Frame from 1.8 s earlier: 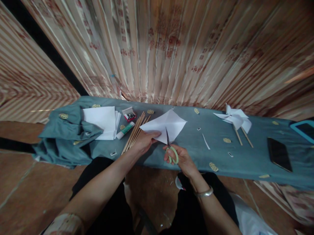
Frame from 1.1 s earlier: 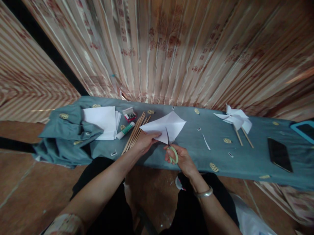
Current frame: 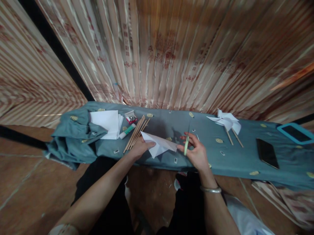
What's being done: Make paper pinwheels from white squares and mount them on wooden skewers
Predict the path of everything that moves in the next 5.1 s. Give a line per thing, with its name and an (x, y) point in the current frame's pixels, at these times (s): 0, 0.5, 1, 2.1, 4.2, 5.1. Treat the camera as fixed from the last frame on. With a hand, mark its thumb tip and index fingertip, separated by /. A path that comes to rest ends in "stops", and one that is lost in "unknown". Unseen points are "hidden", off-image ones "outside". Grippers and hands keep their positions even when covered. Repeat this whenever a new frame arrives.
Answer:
creased white paper square: (158, 144) (155, 147) (170, 138) (156, 107) hidden (158, 108)
scissors with light green handles: (187, 140) (187, 148) (197, 137) (181, 129) (161, 139) (162, 139)
left hand: (158, 144)/(156, 142) (155, 140)/(152, 141) (151, 134)/(152, 133) (160, 119)/(157, 117) unknown
right hand: (178, 146)/(184, 133) (178, 161)/(178, 144) (183, 142)/(187, 137) (174, 128)/(171, 130) (155, 142)/(154, 143) (155, 141)/(155, 143)

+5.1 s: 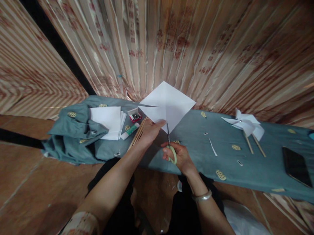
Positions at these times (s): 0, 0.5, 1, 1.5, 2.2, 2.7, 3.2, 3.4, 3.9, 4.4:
creased white paper square: (166, 107) (169, 109) (171, 112) (173, 114) (173, 115) stops
scissors with light green handles: (170, 145) (171, 145) (172, 144) (173, 143) stops
left hand: (166, 121)/(164, 121) (168, 123)/(167, 123) (170, 126)/(169, 124) (172, 128)/(170, 125) (172, 129)/(169, 130) (173, 131)/(170, 131) stops
right hand: (161, 149)/(161, 148) (162, 147)/(162, 147) (163, 145)/(163, 146) (165, 145)/(164, 147) (166, 144)/(166, 149) (166, 144)/(169, 152) stops

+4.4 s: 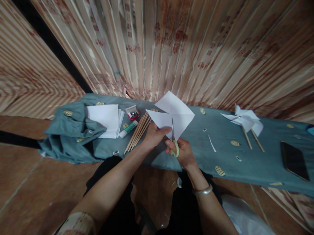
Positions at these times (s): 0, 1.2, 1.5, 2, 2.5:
creased white paper square: (172, 114) (182, 131) (189, 124) (174, 124) (162, 110)
scissors with light green handles: (174, 139) (208, 137) (210, 136) (195, 137) (173, 153)
left hand: (172, 129)/(169, 129) (171, 136)/(169, 138) (172, 127)/(174, 128) (166, 125)/(166, 123) (155, 113)/(154, 109)
right hand: (164, 141)/(168, 149) (195, 136)/(194, 132) (195, 133)/(198, 130) (182, 136)/(183, 135) (166, 155)/(164, 156)

